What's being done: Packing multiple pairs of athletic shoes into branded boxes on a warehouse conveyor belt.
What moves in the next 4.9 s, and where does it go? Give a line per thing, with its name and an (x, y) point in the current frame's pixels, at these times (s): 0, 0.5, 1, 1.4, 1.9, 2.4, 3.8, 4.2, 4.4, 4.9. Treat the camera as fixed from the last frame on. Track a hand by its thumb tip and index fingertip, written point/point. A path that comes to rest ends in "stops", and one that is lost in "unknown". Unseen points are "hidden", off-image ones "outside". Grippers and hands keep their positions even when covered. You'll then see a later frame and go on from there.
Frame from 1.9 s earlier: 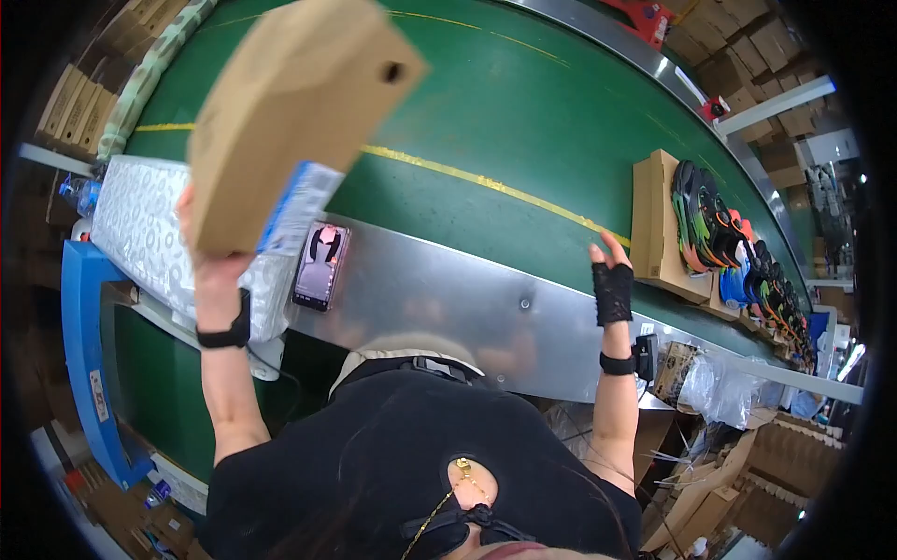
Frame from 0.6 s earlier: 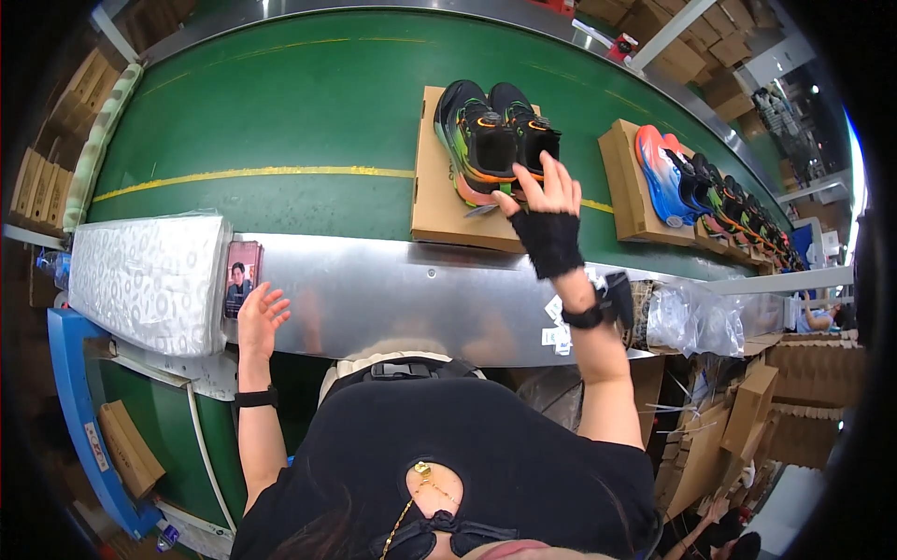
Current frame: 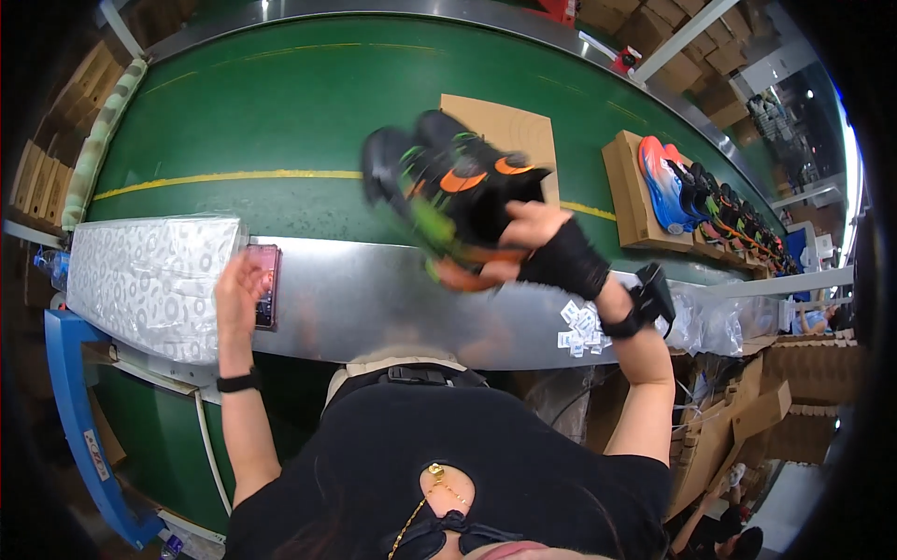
brown cardboard shoe box: (507, 140) (493, 178) (524, 175) (513, 171) (513, 171) (513, 170) (495, 158) stops
black and green sneaker: (428, 213) (385, 318) (381, 320) (381, 320) (381, 320) (381, 320) (381, 320) (381, 320) (371, 317) (377, 108)
black and green sneaker: (479, 165) (416, 264) (409, 273) stops
small white desiccant packet: hidden hidden hidden hidden (524, 195) (379, 196) stops
patterned white tissue sheet: hidden hidden hidden hidden (165, 279) (159, 285) (527, 175) (515, 127) (465, 118) (348, 169)
left hand: (238, 259)/(251, 254) (435, 193)/(422, 196) (469, 180)/(443, 151) (359, 194)/(352, 190) (187, 292)/(178, 289) (162, 293)/(164, 297) (347, 173)/(337, 186) (374, 183)/(374, 182) (366, 181)/(365, 175) (295, 211)/(286, 209)
right hand: (500, 269)/(513, 243) (437, 345)/(440, 319) (608, 214)/(617, 201) (586, 288)/(590, 284) (530, 205)/(541, 187) (443, 233)/(430, 220) (662, 223)/(671, 237) (463, 320)/(464, 308) (411, 352)/(417, 344) (424, 143)/(421, 151)

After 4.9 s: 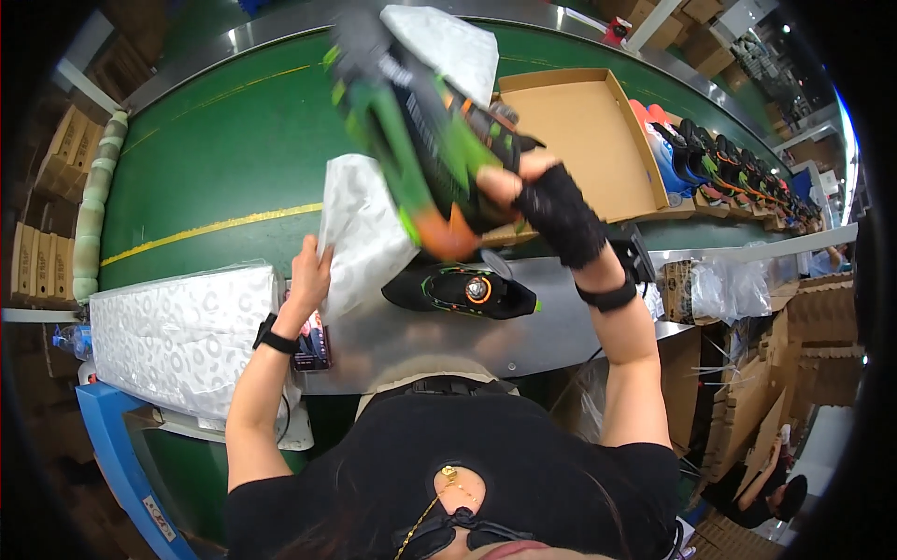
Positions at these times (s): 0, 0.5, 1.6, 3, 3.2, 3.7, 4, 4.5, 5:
brown cardboard shoe box: (561, 140) (561, 140) (561, 140) (561, 140) (561, 140) (470, 186) (457, 161) (404, 161) (388, 167)
black and green sneaker: (421, 140) (464, 98) (471, 196) hidden hidden hidden hidden hidden hidden
black and green sneaker: (462, 290) (462, 290) (462, 290) (462, 290) (456, 295) (404, 153) (420, 160) hidden hidden
patterned white tissue sheet: (378, 196) (354, 163) (383, 177) (464, 138) (464, 138) (464, 138) (464, 138) hidden hidden
left hand: (328, 247)/(318, 247) (252, 268)/(243, 267) (249, 195)/(244, 205) (441, 235)/(425, 204) (447, 323)/(442, 255) (383, 134)/(401, 146) (413, 143)/(420, 165) (376, 204)/(360, 211) (320, 185)/(350, 181)
right hand: (489, 181)/(479, 184) (499, 105)/(484, 116) (480, 182)/(485, 193) (554, 268)/(551, 272) (516, 277)/(505, 288) (517, 228)/(508, 230) (500, 219)/(504, 213) (493, 234)/(468, 210) (516, 172)/(505, 126)

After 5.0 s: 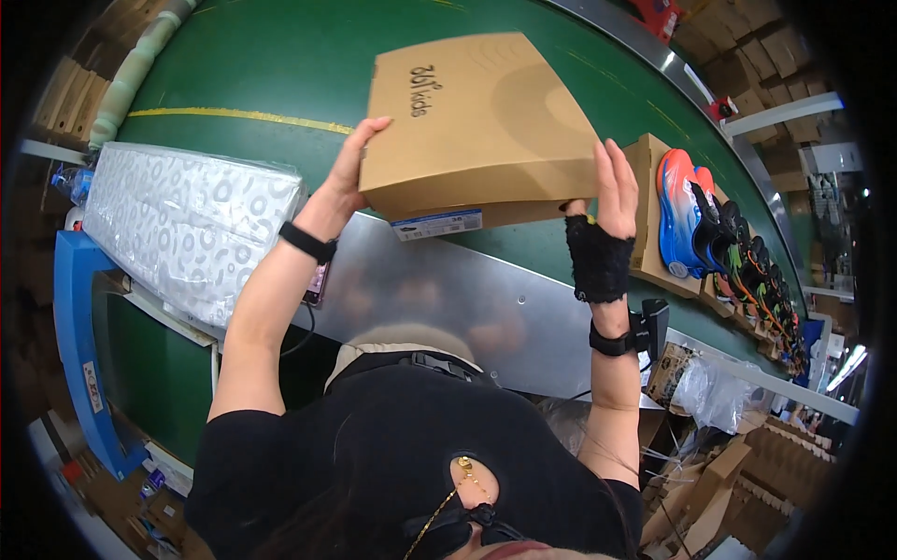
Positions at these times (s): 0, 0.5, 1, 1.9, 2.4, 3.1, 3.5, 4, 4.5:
brown cardboard shoe box: (476, 133) (138, 265) (169, 443) hidden hidden hidden hidden hidden hidden
brown cardboard shoe box: (650, 224) (650, 224) (650, 224) (650, 224) (644, 201) (625, 213) (588, 202) stops
orange and blue sneaker: (681, 214) (681, 214) (674, 214) (493, 337) stops
orange and blue sneaker: (709, 213) (709, 213) (699, 237) (527, 308) (533, 313) (533, 313) (518, 287) (514, 280) (511, 283)
small white desiccant packet: hidden hidden hidden hidden hidden hidden (600, 351) (619, 346) (499, 216)
left hand: (388, 119)/(418, 128) (129, 349)/(148, 312) (255, 284)/(278, 273) (555, 291)/(539, 271) (576, 293)/(563, 261) (538, 243)/(504, 233) (557, 314)/(549, 295) (488, 236)/(491, 238) (473, 277)/(470, 257)
right hand: (587, 197)/(600, 150) (650, 267)/(664, 259) (691, 226)/(698, 210) (559, 306)/(561, 299) (606, 235)/(608, 210) (728, 315)/(722, 305) (596, 351)/(606, 347) (617, 343)/(617, 342) (556, 260)/(564, 230)

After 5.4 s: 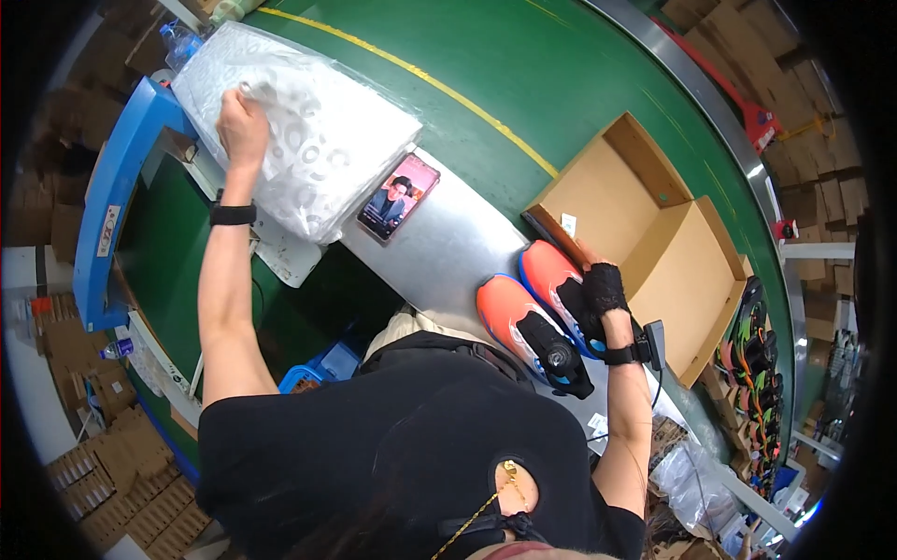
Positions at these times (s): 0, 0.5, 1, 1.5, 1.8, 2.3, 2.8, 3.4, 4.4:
brown cardboard shoe box: (645, 238) (614, 272) (614, 272) (614, 272) (614, 272) (614, 272) (614, 272) (614, 272) (609, 170)
orange and blue sneaker: (533, 336) (533, 336) (533, 336) (533, 336) (527, 303) (562, 179) hidden hidden hidden
orange and blue sneaker: (565, 294) (565, 294) (565, 294) (565, 294) (565, 294) (565, 294) (565, 294) (584, 298) hidden
patterned white tissue sheet: (294, 126) (596, 152) (679, 264) (674, 275) (671, 249) (678, 203) (626, 198) (643, 201) (643, 201)
left hand: (249, 91)/(247, 97) (690, 235)/(689, 201) (539, 154)/(532, 122) (548, 162)/(545, 163) (524, 146)/(522, 145) (581, 141)/(582, 135) (553, 200)/(553, 182) (565, 306)/(586, 266) (538, 110)/(548, 131)
right hand: (562, 274)/(562, 236) (661, 237)/(655, 230) (715, 387)/(715, 396) (540, 399)/(553, 392) (560, 347)/(570, 348) (569, 188)/(571, 204) (602, 289)/(610, 286) (624, 340)/(618, 320) (598, 269)/(622, 247)

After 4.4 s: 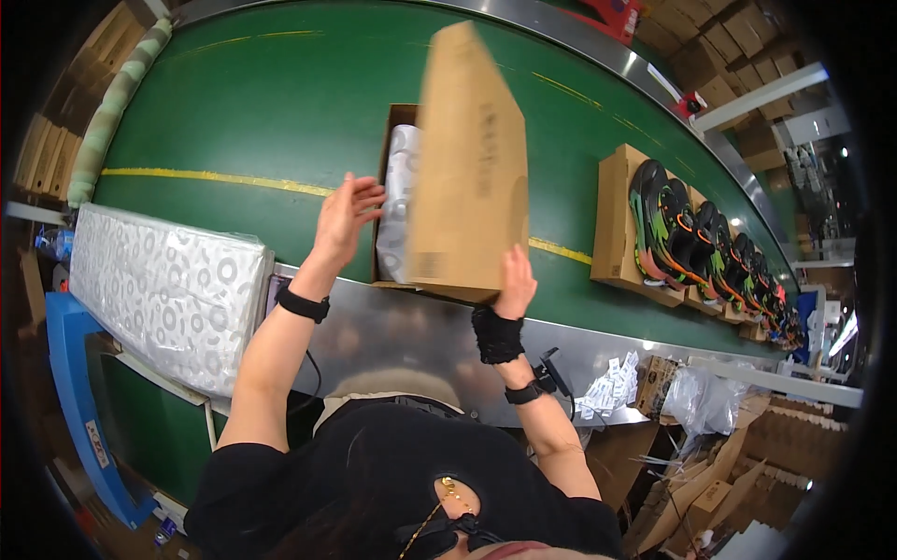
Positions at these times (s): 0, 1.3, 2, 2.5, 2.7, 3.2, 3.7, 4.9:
brown cardboard shoe box: (455, 182) (115, 357) outside outside hidden hidden hidden hidden
brown cardboard shoe box: (624, 238) (624, 238) (624, 238) (624, 238) (624, 238) (639, 233) (609, 252) (553, 246)
black and green sneaker: (655, 224) (655, 224) (655, 232) (457, 351) (448, 373) (440, 371) stops
black and green sneaker: (680, 227) (680, 227) (683, 255) (522, 336) (490, 330) (511, 350) (511, 350) (484, 321)
left hand: (347, 174)/(374, 182) (110, 407)/(123, 379) (211, 360)/(223, 353) (474, 297)/(460, 276) (498, 318)/(485, 293) (530, 307)/(520, 262) (403, 225)/(394, 212) (460, 352)/(459, 316)
right hand: (494, 285)/(506, 253) (539, 313)/(550, 293) (655, 266)/(670, 250) (515, 399)/(526, 374) (505, 396)/(507, 376) (556, 249)/(557, 239) (689, 319)/(687, 297) (575, 297)/(583, 284)

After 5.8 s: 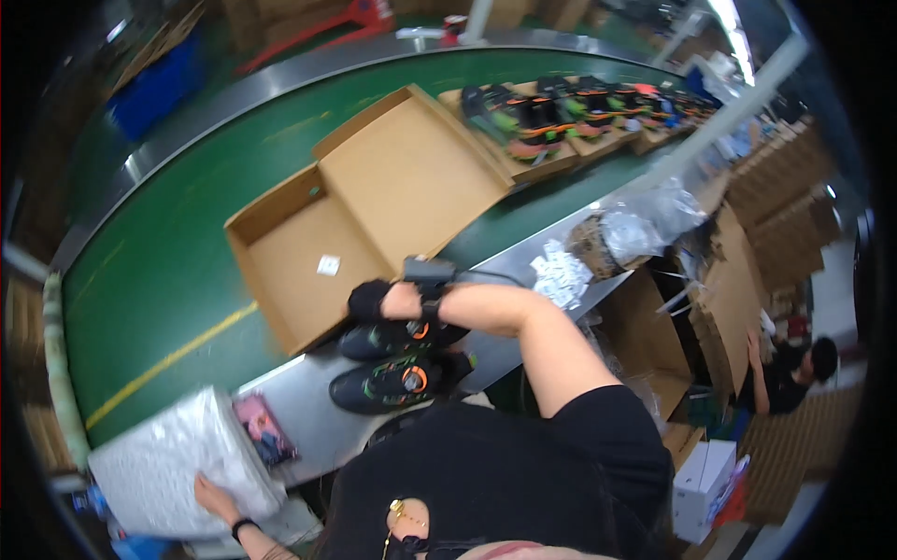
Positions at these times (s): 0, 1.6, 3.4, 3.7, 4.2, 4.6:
brown cardboard shoe box: (357, 224) (313, 242) (313, 242) (313, 242) (315, 251) (268, 238)
black and green sneaker: (399, 336) (399, 336) (399, 336) (374, 336) (276, 256) hidden
patterned white tissue sheet: (175, 469) (386, 187) (321, 210) (307, 208) stops
left hand: (199, 474)/(196, 474) (231, 297)/(242, 297) (327, 291)/(315, 274) (363, 363)/(342, 313) (256, 245)/(279, 245) (220, 284)/(243, 279)
right hand: (355, 316)/(353, 314) (507, 233)/(513, 227) (460, 274)/(461, 275) (409, 310)/(409, 324) (364, 264)/(367, 264) (344, 277)/(341, 244)

